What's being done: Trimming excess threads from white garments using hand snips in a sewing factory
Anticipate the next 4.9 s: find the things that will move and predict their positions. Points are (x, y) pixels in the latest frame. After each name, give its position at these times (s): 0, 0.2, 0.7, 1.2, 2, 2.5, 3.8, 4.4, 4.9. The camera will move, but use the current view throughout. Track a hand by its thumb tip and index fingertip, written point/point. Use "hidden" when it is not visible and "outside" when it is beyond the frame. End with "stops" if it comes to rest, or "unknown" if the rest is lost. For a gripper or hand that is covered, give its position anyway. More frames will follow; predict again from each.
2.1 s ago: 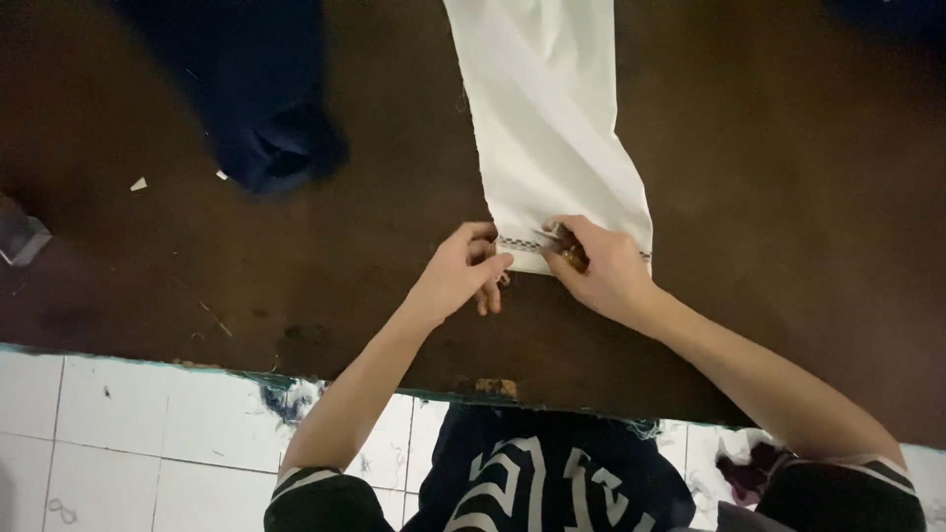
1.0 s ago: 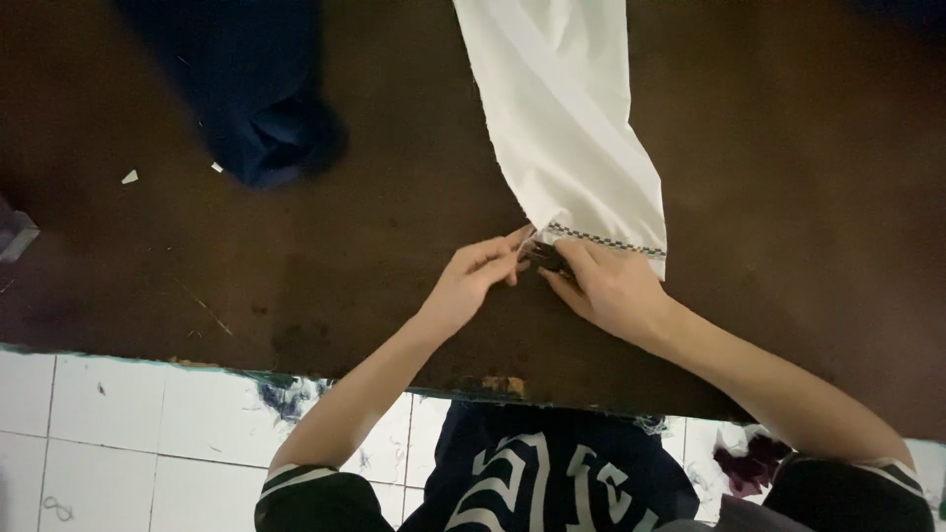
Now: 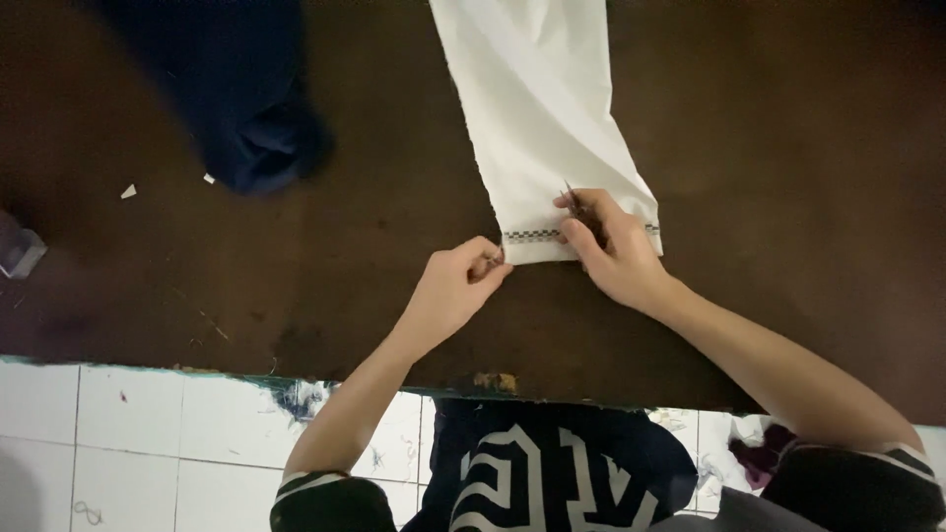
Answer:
white garment with checkered cuff: (544, 130) (540, 126) (558, 126) (558, 133) (546, 145) (545, 134) (542, 142) (543, 145) (547, 149)
yellow-handled thread snips: (584, 213) (571, 228) (544, 280) (540, 280) (639, 183) (638, 246) (651, 251) (660, 260) (655, 267)
left hand: (502, 272)/(501, 267) (514, 265)/(504, 263) (511, 275)/(513, 277) (515, 281)/(513, 290) (635, 434)/(688, 417) (595, 255)/(598, 238) (622, 263)/(613, 241) (610, 245)/(612, 243) (611, 246)/(606, 249)
right hand: (567, 222)/(559, 204) (555, 241)/(558, 216) (547, 291)/(557, 276) (542, 286)/(544, 274) (619, 193)/(631, 162) (650, 254)/(643, 234) (636, 263)/(646, 264) (664, 273)/(670, 255) (659, 281)/(665, 272)

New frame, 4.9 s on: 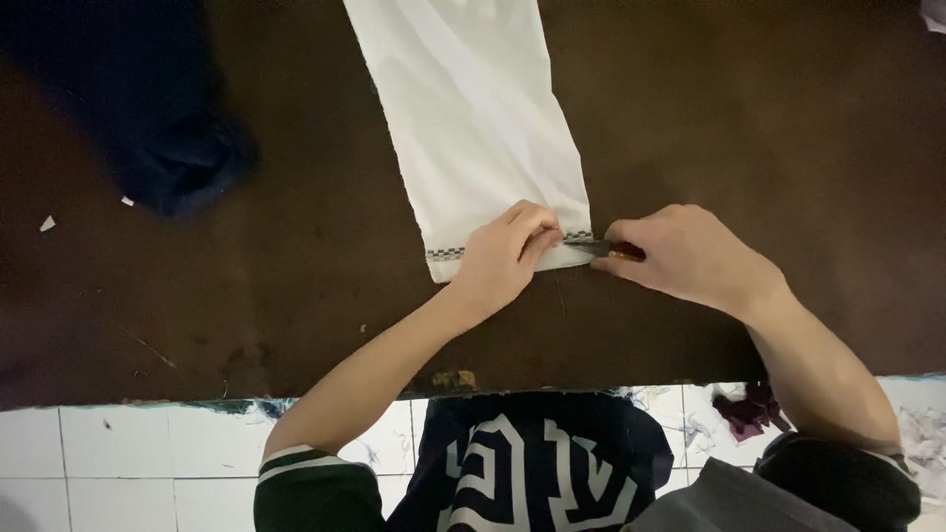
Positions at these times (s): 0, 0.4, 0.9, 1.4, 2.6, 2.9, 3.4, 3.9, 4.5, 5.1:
yellow-handled thread snips: (605, 248) (597, 252) (598, 241) (608, 207) (589, 199) (590, 194) (593, 204) (562, 233) (572, 242) (588, 221)
left hand: (556, 232)/(551, 235) (556, 230)/(548, 235) (549, 228)/(548, 234) (545, 220)/(537, 223) (612, 324)/(591, 328) (638, 394)/(622, 381) (503, 253)/(496, 252) (528, 290)/(518, 299) (515, 259)/(510, 249) (525, 236)/(531, 233)
right hand: (609, 263)/(616, 252) (594, 270)/(603, 251) (596, 261)/(605, 245) (591, 224)/(600, 220) (563, 205)/(572, 216) (571, 208)/(575, 219) (567, 219)/(570, 219) (551, 253)/(556, 234) (572, 270)/(574, 237) (584, 235)/(576, 226)

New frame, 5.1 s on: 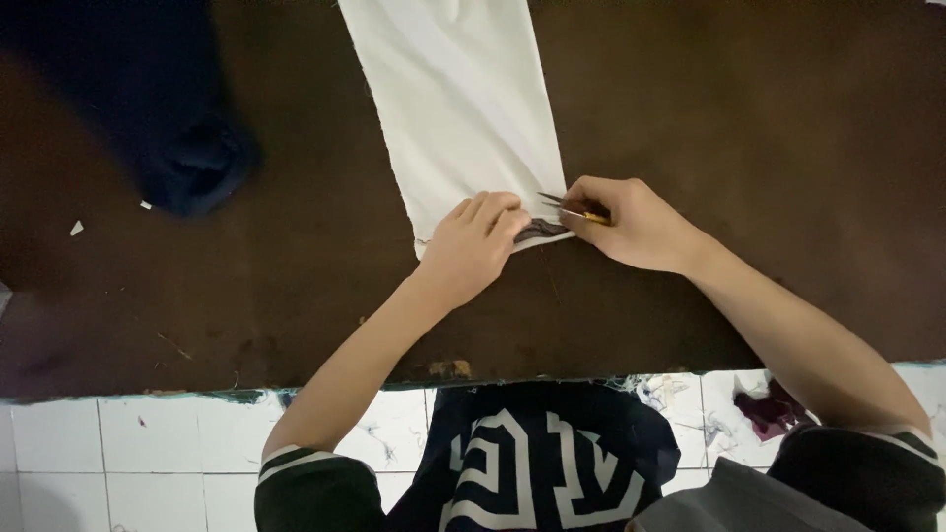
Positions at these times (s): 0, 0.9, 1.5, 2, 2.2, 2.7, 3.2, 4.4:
white garment with checkered cuff: (470, 127) (468, 126) (462, 113) (452, 82) (453, 79) (443, 71) (447, 77) (442, 81)
yellow-handled thread snips: (578, 210) (584, 205) (587, 200) (583, 199) (583, 190) (558, 212) (553, 214) (548, 218)
left hand: (515, 226)/(520, 223) (507, 231)/(516, 230) (637, 413)/(629, 415) (533, 269)/(517, 242) (514, 223)/(508, 221) (494, 185)/(493, 189) (485, 196)/(487, 199) (506, 216)/(498, 220)
right hand: (574, 224)/(567, 215) (570, 218)/(566, 203) (567, 208)/(567, 212) (565, 211)/(566, 211) (567, 200)/(571, 200) (547, 221)/(552, 190) (545, 229)/(552, 206) (552, 235)/(563, 213)

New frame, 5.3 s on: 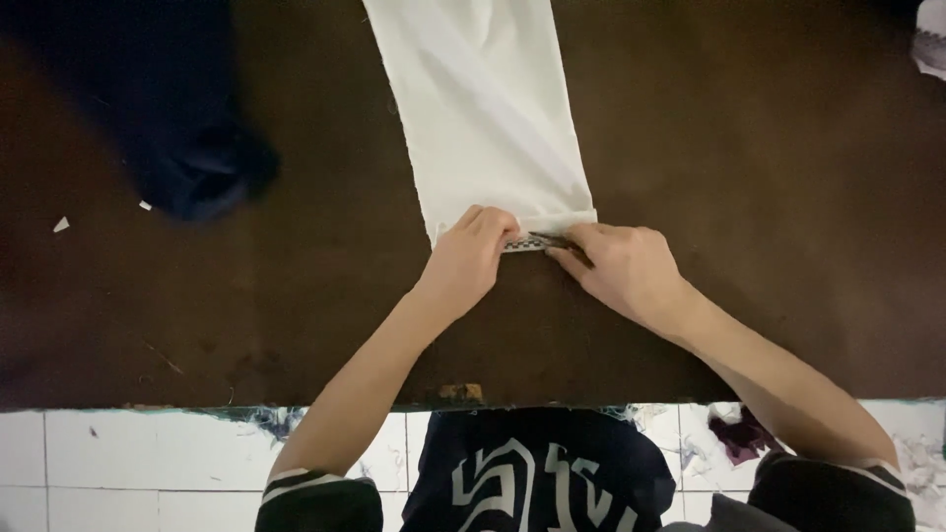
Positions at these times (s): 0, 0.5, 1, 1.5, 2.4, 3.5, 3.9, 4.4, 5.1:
white garment with checkered cuff: (488, 126) (495, 127) (500, 142) stops
yellow-handled thread snips: (562, 244) (596, 232) (638, 245) (581, 323) (590, 359) (602, 368) (601, 368) (595, 370) (607, 338)
left hand: (507, 236)/(507, 242) (564, 350)/(567, 355) (582, 286)/(577, 241) (544, 259)/(542, 248) (546, 303)/(550, 297) (542, 312)/(568, 310) (541, 315)/(563, 310) (549, 313)/(550, 292) (546, 284)/(545, 268)
right hand: (561, 256)/(572, 243) (584, 245)/(585, 219) (604, 251)/(599, 279) (580, 295)/(585, 295) (569, 332)/(577, 333) (574, 344)/(586, 347) (574, 343)/(588, 347) (576, 336)/(591, 339) (558, 338)/(580, 330)

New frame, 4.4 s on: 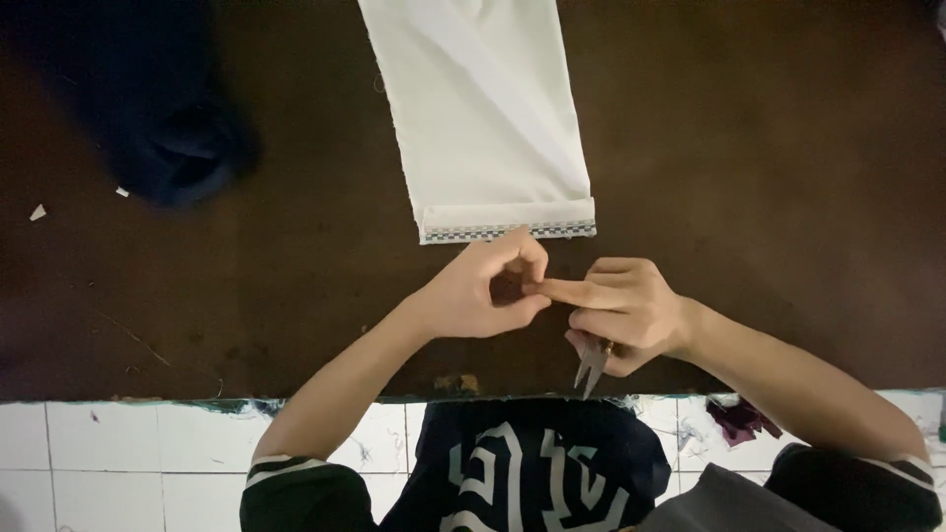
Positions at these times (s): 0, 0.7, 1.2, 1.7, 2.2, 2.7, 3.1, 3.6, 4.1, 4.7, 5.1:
yellow-handled thread snips: (593, 362) (607, 328) (606, 334) (596, 348) (589, 358) (571, 363) (571, 368) (570, 373) (565, 382) stops
left hand: (546, 302)/(547, 280) (543, 271)/(542, 254) (541, 269)/(534, 256) (542, 282)/(543, 264) (543, 289)/(543, 270) (544, 320)/(541, 300) (544, 322)/(545, 314) (540, 331)/(542, 336) (537, 360)/(536, 355) (541, 357)/(542, 355) (540, 341)/(538, 339)
right hand: (573, 327)/(589, 329) (555, 328)/(578, 320) (553, 323)/(568, 322) (553, 322)/(532, 312) (555, 328)/(533, 327) (561, 318)/(543, 324) (556, 328)/(552, 324) (555, 333)/(560, 333) (553, 347)/(535, 342) (555, 352)/(543, 347) (561, 341)/(547, 341)

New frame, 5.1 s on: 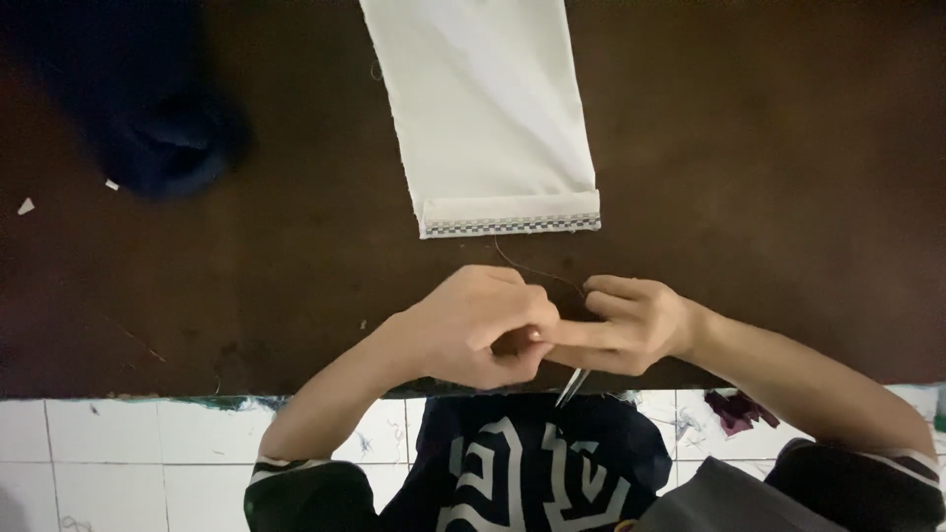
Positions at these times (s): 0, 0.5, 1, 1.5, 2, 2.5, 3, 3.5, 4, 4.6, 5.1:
white garment with checkered cuff: (488, 115) (478, 82) (470, 90) (475, 87) (468, 73) (457, 42) (462, 75) (472, 104) (473, 105) (484, 106) (479, 116)
yellow-handled thread snips: (575, 381) (600, 247) (605, 231) (877, 330) (822, 367) (541, 219) (604, 199) (593, 218) (612, 214) (555, 255) (838, 385)
left hand: (543, 341)/(542, 340) (501, 232)/(508, 207) (512, 248)/(512, 225) (494, 239)/(516, 228) (472, 223)/(486, 232) (492, 233)/(495, 219) (523, 233)/(531, 224) (528, 269)/(531, 259) (540, 266)/(547, 244) (527, 261)/(535, 253) (521, 257)/(539, 241)
right hand: (564, 339)/(550, 339) (598, 227)/(582, 204) (589, 217)/(585, 224) (754, 264)/(764, 294) (778, 365)/(788, 332) (544, 222)/(528, 205) (562, 209)/(549, 222) (554, 234)/(547, 257) (578, 226)/(564, 240) (573, 267)/(588, 262) (798, 358)/(788, 360)

